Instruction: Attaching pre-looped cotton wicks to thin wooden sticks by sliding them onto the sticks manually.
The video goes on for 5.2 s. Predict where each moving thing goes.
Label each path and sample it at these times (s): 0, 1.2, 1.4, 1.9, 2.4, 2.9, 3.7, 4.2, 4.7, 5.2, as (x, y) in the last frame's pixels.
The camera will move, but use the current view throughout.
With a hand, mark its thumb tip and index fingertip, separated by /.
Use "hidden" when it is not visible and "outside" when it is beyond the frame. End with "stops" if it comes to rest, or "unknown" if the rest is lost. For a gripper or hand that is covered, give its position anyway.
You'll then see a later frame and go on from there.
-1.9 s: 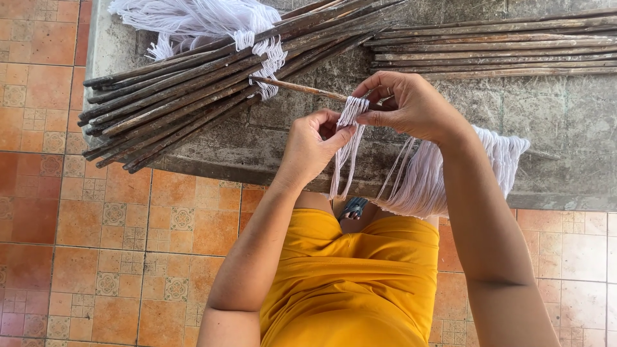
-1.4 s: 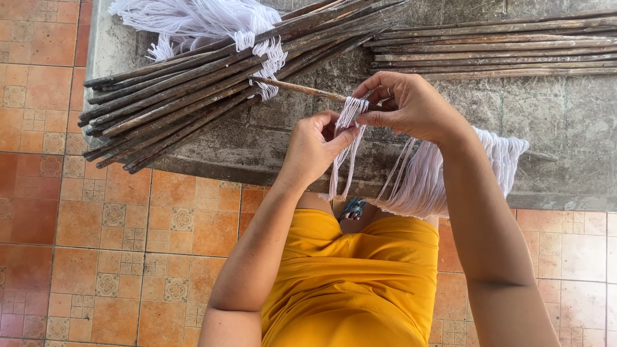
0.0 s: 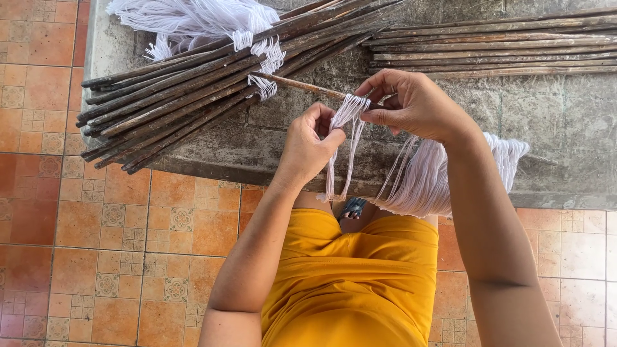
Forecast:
wooden stick loaded with white wicks: (427, 154) (464, 157) (478, 161) (543, 177) (528, 183) (519, 184) (520, 184) (469, 196) (441, 180) (441, 184)
thin wooden stick: hidden hidden hidden (520, 54) (459, 135) (218, 168) (247, 153) (416, 97) (311, 60) (237, 33)
small bunch of white looped wicks: (343, 141) (348, 147) (346, 179) (346, 179) (397, 169) (395, 173) (408, 176) (386, 184) (312, 108) (248, 41)
left hand: (345, 134)/(342, 127) (378, 115)/(376, 90) (445, 89)/(455, 74) (468, 89)/(468, 71) (436, 162)/(472, 122) (287, 165)/(280, 159) (319, 155)/(315, 149) (360, 160)/(348, 117) unknown
right hand: (361, 120)/(362, 95) (397, 126)/(398, 117) (417, 136)/(422, 135) (478, 149)/(481, 140) (469, 152)/(471, 139) (463, 149)/(463, 142) (460, 150)/(460, 141) (399, 147)/(390, 139) (378, 143)/(367, 139) (371, 153)/(364, 145)

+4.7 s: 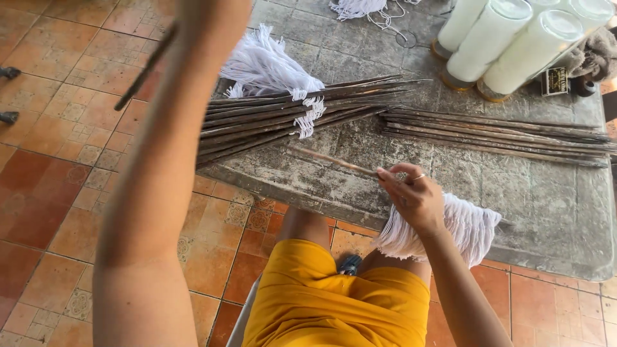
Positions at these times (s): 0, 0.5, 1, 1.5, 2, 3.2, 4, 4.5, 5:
wooden stick loaded with white wicks: (434, 212) (433, 215) (436, 208) (427, 246) (408, 193) (417, 190) stops
thin wooden stick: (346, 113) (295, 90) stops
small bunch of white looped wicks: (344, 141) (307, 94) (316, 85) stops
right hand: (387, 179)/(380, 173) (382, 185)/(377, 177) (516, 225)/(520, 201) (470, 256)/(464, 238) (406, 177)/(408, 163) (416, 176)/(412, 159) (413, 177)/(406, 155) (408, 177)/(402, 152) (414, 183)/(406, 157)

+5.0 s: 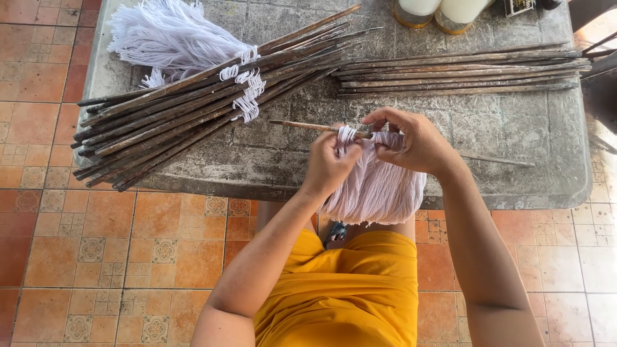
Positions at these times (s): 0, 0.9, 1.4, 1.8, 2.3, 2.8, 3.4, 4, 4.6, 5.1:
wooden stick loaded with white wicks: (379, 159) (380, 160) (396, 157) (387, 162) (382, 166) (394, 169) (390, 168) (399, 168) stops
small bunch of white looped wicks: (341, 154) (339, 155) (338, 189) (332, 167) (333, 164) (332, 167) (329, 170) (345, 167) (337, 165) (338, 163)
left hand: (355, 150)/(356, 152) (354, 147)/(351, 117) (327, 267)/(322, 282) (304, 125)/(311, 120) (352, 143)/(339, 118) (339, 131)/(340, 116) (302, 117)/(324, 105) (353, 197)/(357, 219) (343, 155)/(340, 136) (338, 157)/(335, 128)
right hand: (380, 152)/(366, 125) (377, 150)/(374, 135) (383, 133)/(372, 121) (365, 146)/(354, 123) (355, 145)/(352, 117) (388, 154)/(382, 135) (389, 155)/(379, 138) (357, 141)/(355, 130) (340, 140)/(342, 127) (340, 138)/(339, 126)

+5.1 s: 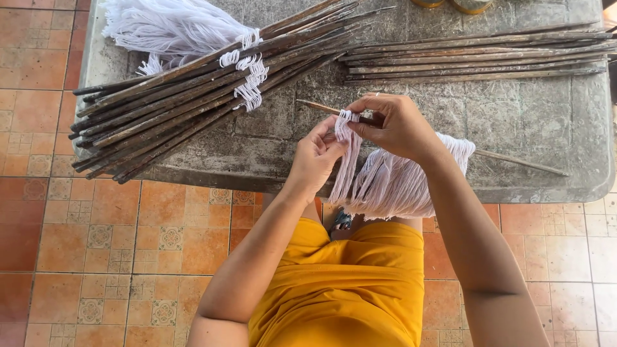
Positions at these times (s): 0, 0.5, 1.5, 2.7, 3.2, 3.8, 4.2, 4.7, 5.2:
left hand: (347, 148)/(344, 117) (351, 139)/(361, 142) (346, 136)/(344, 133) (347, 134)/(339, 128) (342, 129)/(332, 125) (343, 131)/(334, 130) (345, 133)/(335, 127) (341, 130)/(336, 129) (346, 135)/(333, 132)
right hand: (350, 128)/(348, 115) (344, 125)/(343, 112) (342, 123)/(341, 106) (346, 122)/(346, 98) (345, 123)/(346, 102) (346, 122)/(347, 103) (343, 120)/(343, 101) (345, 121)/(347, 101) (349, 125)/(350, 104)

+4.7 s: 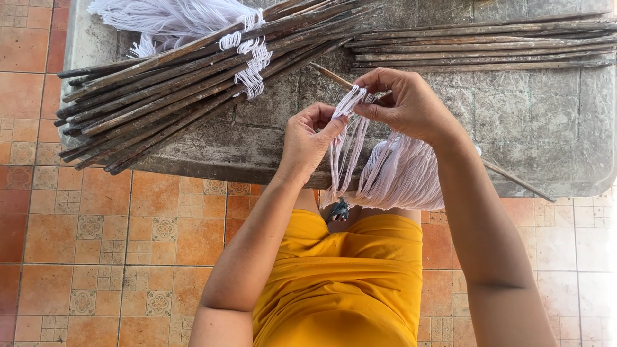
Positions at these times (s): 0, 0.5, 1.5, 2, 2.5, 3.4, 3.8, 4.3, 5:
wooden stick loaded with white wicks: (412, 154) (414, 155) (413, 156) (413, 156) (412, 156) (411, 154) (412, 155) (421, 154) (432, 155)
small bunch of white looped wicks: (345, 140) (344, 140) (344, 139) (343, 139) (341, 139) (335, 138) (329, 142) (321, 147) (341, 169)
left hand: (347, 120)/(342, 119) (351, 126)/(338, 122) (342, 132)/(351, 120) (352, 124)/(348, 126) (351, 124)/(338, 123) (343, 117)/(339, 105) (327, 115)/(336, 103) (305, 93)/(324, 88) (343, 248)/(331, 251)
right hand: (352, 110)/(353, 89) (357, 114)/(357, 92) (361, 111)/(356, 93) (359, 112)/(355, 91) (361, 115)/(358, 91) (361, 118)/(357, 92) (360, 124)/(351, 91) (394, 138)/(383, 105) (362, 114)/(355, 109)

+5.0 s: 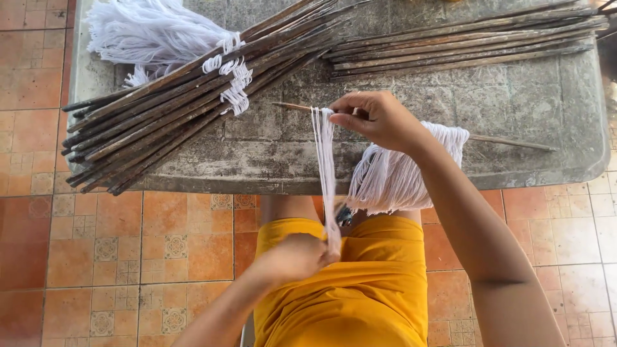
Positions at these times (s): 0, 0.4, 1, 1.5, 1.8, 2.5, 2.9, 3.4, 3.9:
wooden stick loaded with white wicks: (407, 152) (393, 152) stops
small bunch of white looped wicks: (327, 173) (317, 155) (316, 150) stops
left hand: (334, 250)/(324, 254) (317, 137)/(311, 128) (310, 135)/(310, 130) (317, 139)/(308, 129) (312, 135)/(310, 135) (322, 138)/(313, 128) stops
right hand: (336, 119)/(330, 116) (316, 125)/(312, 102) (316, 129)/(312, 102) (319, 127)/(312, 100) (320, 126)/(312, 99) (321, 126)/(315, 96) (322, 125)/(316, 97) stops

